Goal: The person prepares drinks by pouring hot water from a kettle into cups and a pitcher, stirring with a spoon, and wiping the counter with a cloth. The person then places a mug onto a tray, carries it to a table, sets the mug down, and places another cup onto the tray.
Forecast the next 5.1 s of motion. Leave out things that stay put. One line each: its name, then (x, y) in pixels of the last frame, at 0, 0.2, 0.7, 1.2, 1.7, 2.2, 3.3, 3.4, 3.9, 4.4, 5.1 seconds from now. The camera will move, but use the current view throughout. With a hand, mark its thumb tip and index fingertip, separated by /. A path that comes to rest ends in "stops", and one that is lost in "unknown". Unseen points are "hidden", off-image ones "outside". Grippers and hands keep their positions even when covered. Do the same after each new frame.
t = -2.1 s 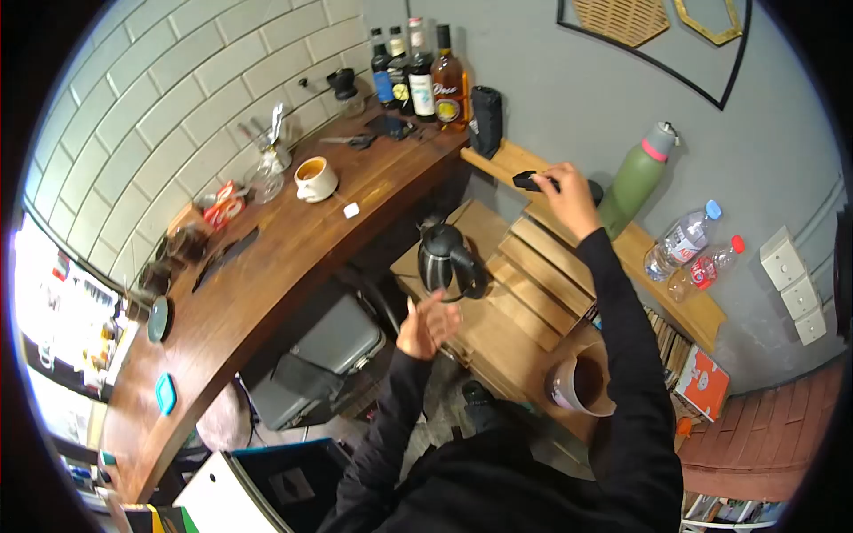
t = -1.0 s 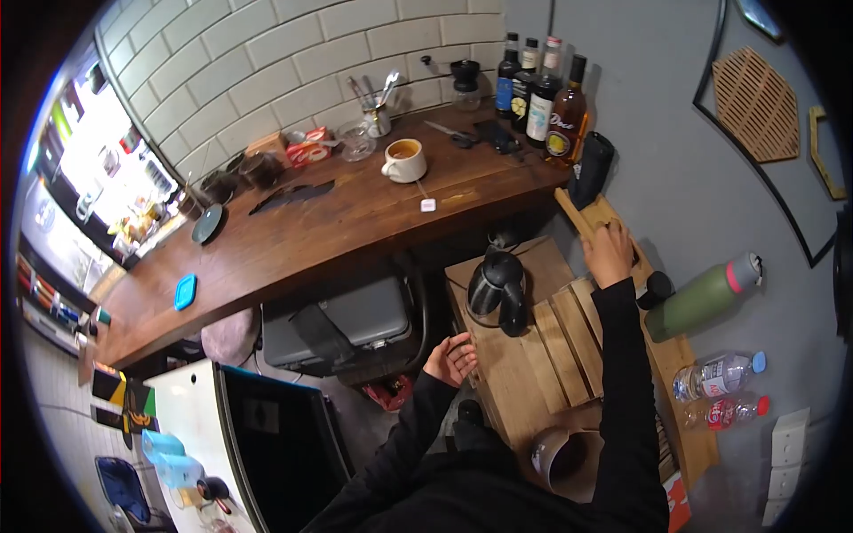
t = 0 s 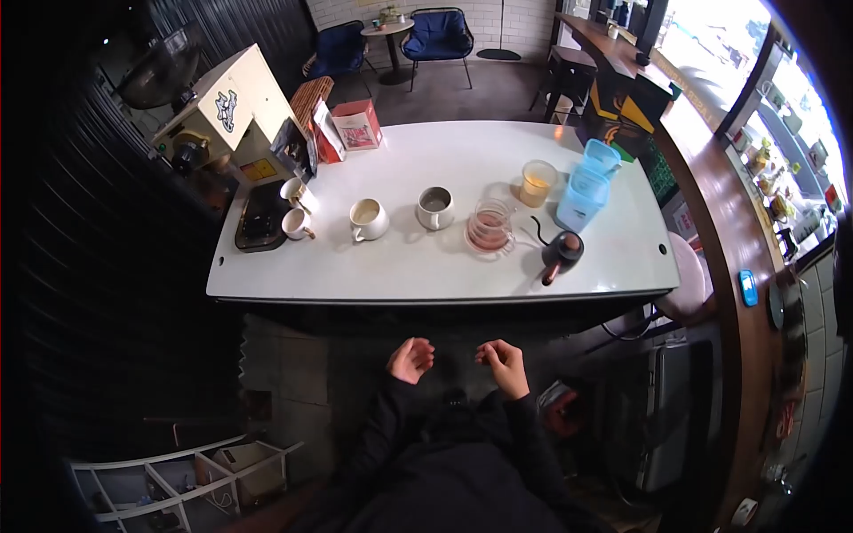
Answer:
black gooseneck kettle: (562, 252) (562, 252) (563, 251) (568, 251) (569, 251) (569, 251) (569, 251) (569, 251) (569, 251) (569, 250) (599, 256)
round black lid with wooden knob: (570, 245) (570, 245) (570, 244) (576, 246) (577, 244) (613, 249) (602, 265) (601, 265) (608, 256) stops
ribbed glass pitcher: (489, 228) (489, 228) (489, 230) (499, 231) (505, 230) (507, 226) stops
left hand: (407, 340)/(422, 342) (403, 340)/(416, 341) (494, 249)/(468, 209) (500, 243)/(487, 200) (497, 237)/(503, 198) stops
right hand: (488, 345)/(480, 350) (517, 318)/(519, 315) (543, 265)/(580, 237) (564, 273)/(585, 236) (570, 239)/(588, 232) (616, 236)/(621, 237) (602, 254)/(613, 255) (601, 254)/(611, 254) (611, 246)/(621, 244) (563, 263)/(564, 280) (600, 273)/(592, 285)

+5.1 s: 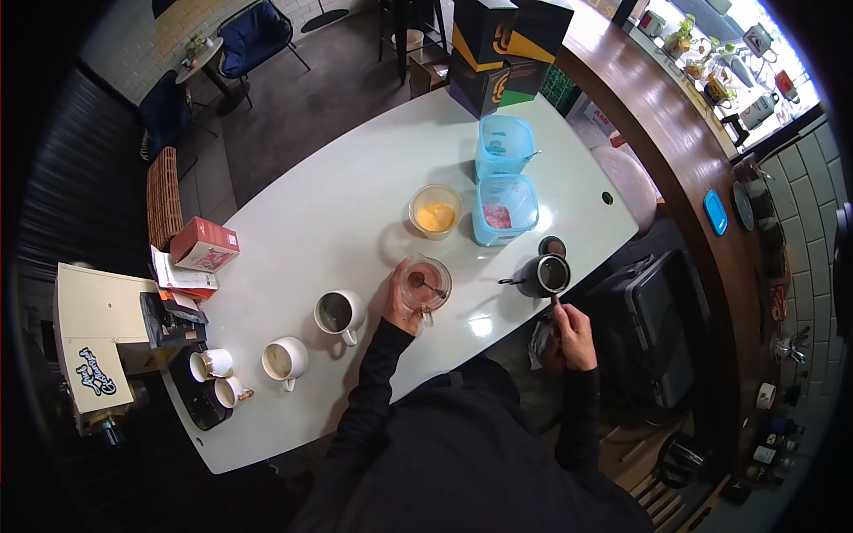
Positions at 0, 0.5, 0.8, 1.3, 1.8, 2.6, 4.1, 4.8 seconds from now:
black gooseneck kettle: (546, 276) (613, 247) (601, 238) stops
metal spoon: (428, 285) (428, 286) (427, 286) (425, 286) (424, 288) (414, 298) (417, 294) (420, 302)
left hand: (424, 308)/(404, 263) (424, 307)/(404, 263) (423, 306)/(403, 264) (424, 307)/(403, 264) (425, 310)/(399, 266) (321, 349)/(315, 338) (361, 323)/(321, 299) (367, 332)/(331, 309)
right hand: (557, 307)/(552, 321) (618, 270)/(606, 281) (609, 257)/(599, 271) (607, 257)/(600, 267) (457, 311)/(472, 316) (434, 285)/(452, 301) (435, 294)/(430, 290) (430, 296)/(429, 294)

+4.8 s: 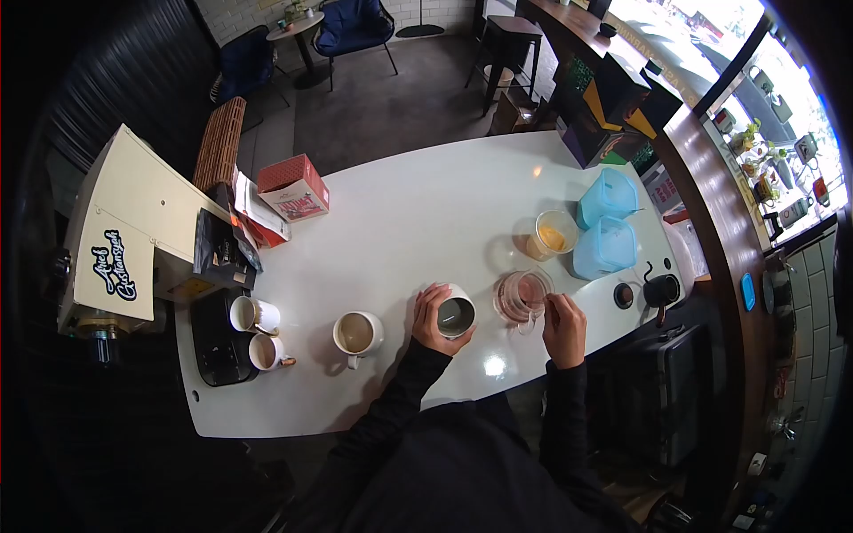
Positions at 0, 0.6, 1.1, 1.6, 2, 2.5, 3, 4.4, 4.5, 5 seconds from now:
metal spoon: (536, 306) (535, 304) (533, 304) (537, 305) (540, 284) stops
white mug with dark interior: (453, 313) (455, 316) (456, 318) (447, 310) (443, 304) (441, 300) (451, 298) stops
white mug with cream interior: (357, 333) (357, 333) (357, 333) (357, 333) (357, 333) (357, 333) (357, 333) (398, 302) (401, 300) (408, 295)
left hand: (471, 324)/(450, 291) (473, 326)/(452, 294) (474, 329)/(455, 296) (465, 322)/(435, 287) (459, 314)/(425, 281) (458, 310)/(420, 276) (368, 349)/(352, 309) (409, 286)/(399, 275) (413, 284)/(402, 273) (417, 278)/(411, 268)
right hand: (551, 302)/(549, 299) (550, 303)/(552, 299) (549, 307)/(556, 297) (549, 301)/(559, 292) (550, 297)/(552, 302) (545, 302)/(542, 318) (534, 306)/(528, 324) (547, 276)/(555, 272) (550, 276)/(557, 272) (542, 274)/(550, 267)

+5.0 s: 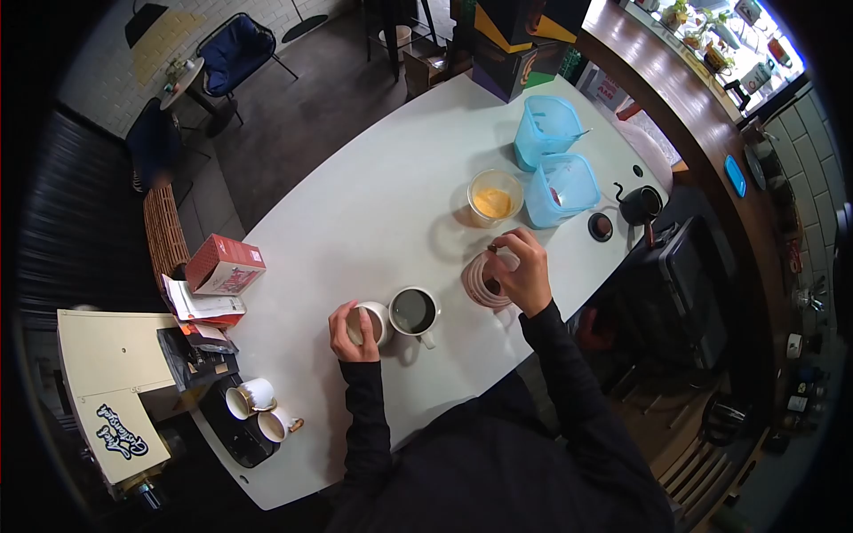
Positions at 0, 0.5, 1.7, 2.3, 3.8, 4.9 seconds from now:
ribbed glass pitcher: (489, 278) (492, 280) (506, 283) (431, 305) (403, 306) (396, 316)
metal spoon: (492, 270) (507, 292) (507, 286) (434, 312) (403, 303) (401, 311)
left hand: (363, 313)/(354, 303) (356, 313)/(352, 304) (360, 320)/(343, 306) (385, 342)/(337, 308) (384, 344)/(341, 314) (384, 343)/(340, 314)
right hand: (492, 256)/(499, 244) (524, 282)/(533, 287) (522, 271)/(544, 283) (433, 306)/(455, 299) (407, 309)/(416, 296) (403, 317)/(414, 304)

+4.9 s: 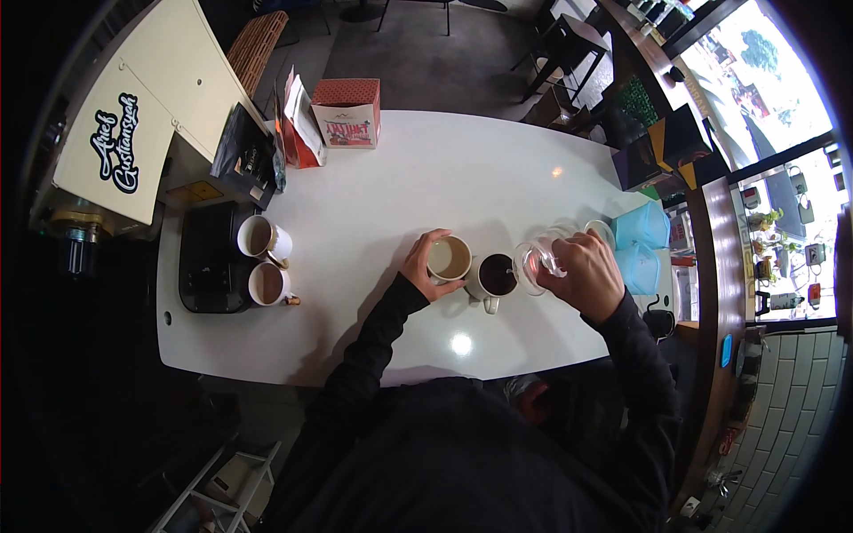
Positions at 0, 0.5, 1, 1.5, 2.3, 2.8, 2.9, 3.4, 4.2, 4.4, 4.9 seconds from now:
ribbed glass pitcher: (541, 264) (521, 260) (484, 224) (471, 221) (477, 223) (527, 238) (552, 255) (569, 318) (562, 316) stops
metal spoon: (544, 264) (523, 262) (477, 259) (460, 261) (475, 257) (530, 245) (554, 261) (576, 322) (578, 333) (578, 333) hidden
left hand: (462, 283)/(449, 233) (462, 284)/(447, 230) (463, 284)/(441, 229) (463, 285)/(440, 231) (463, 285)/(442, 231) (465, 283)/(448, 234) (467, 284)/(451, 233) (476, 273)/(462, 231) (614, 427)/(623, 420) (628, 393)/(621, 391) (651, 309)/(646, 314)
right hand: (545, 268)/(564, 265) (525, 264)/(547, 262) (479, 258)/(487, 252) (480, 262)/(479, 257) (490, 270)/(488, 267) (551, 242)/(561, 260) (580, 259)/(584, 280) (595, 328)/(586, 343) (609, 401)/(613, 400) (597, 464)/(594, 464) (581, 517)/(578, 516)

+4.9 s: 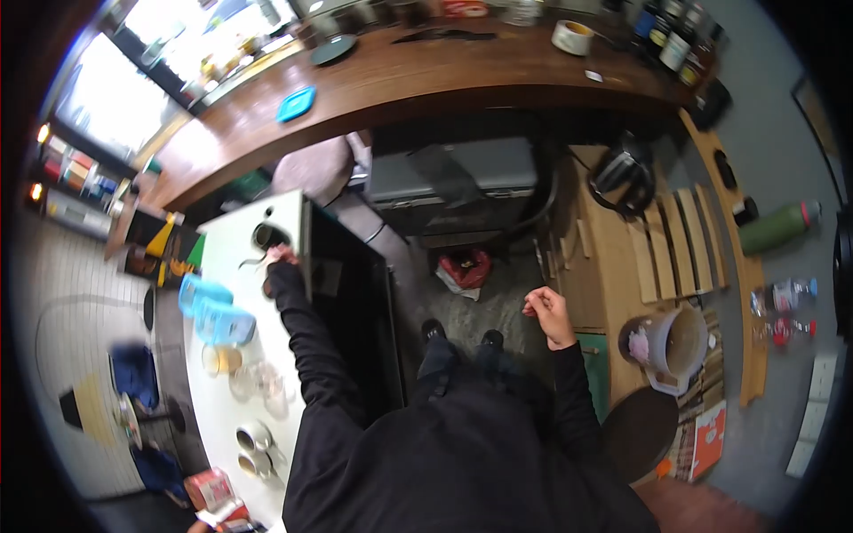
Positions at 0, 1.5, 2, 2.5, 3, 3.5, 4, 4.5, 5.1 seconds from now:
black gooseneck kettle: (271, 240) (585, 175) (591, 165) (585, 158) (578, 155) (581, 172) (589, 221) (607, 295) (599, 295)
steel and black electric kettle: (621, 179) (623, 168) (621, 172) (621, 170) (638, 164) (661, 209) (648, 331) (655, 428) (678, 415)
left hand: (264, 250)/(275, 248) (558, 170)/(559, 184) (567, 158)/(568, 175) (562, 153)/(564, 171) (555, 152)/(557, 168) (560, 167)/(557, 183) (568, 208)/(561, 227) (585, 280)/(576, 299) (576, 289)/(572, 306)
right hand: (531, 295)/(528, 299) (641, 187)/(649, 192) (636, 191)/(639, 200) (637, 190)/(640, 196) (657, 188)/(660, 193) (668, 244)/(671, 251) (634, 383)/(635, 386) (630, 476)/(634, 482) (675, 459)/(674, 465)

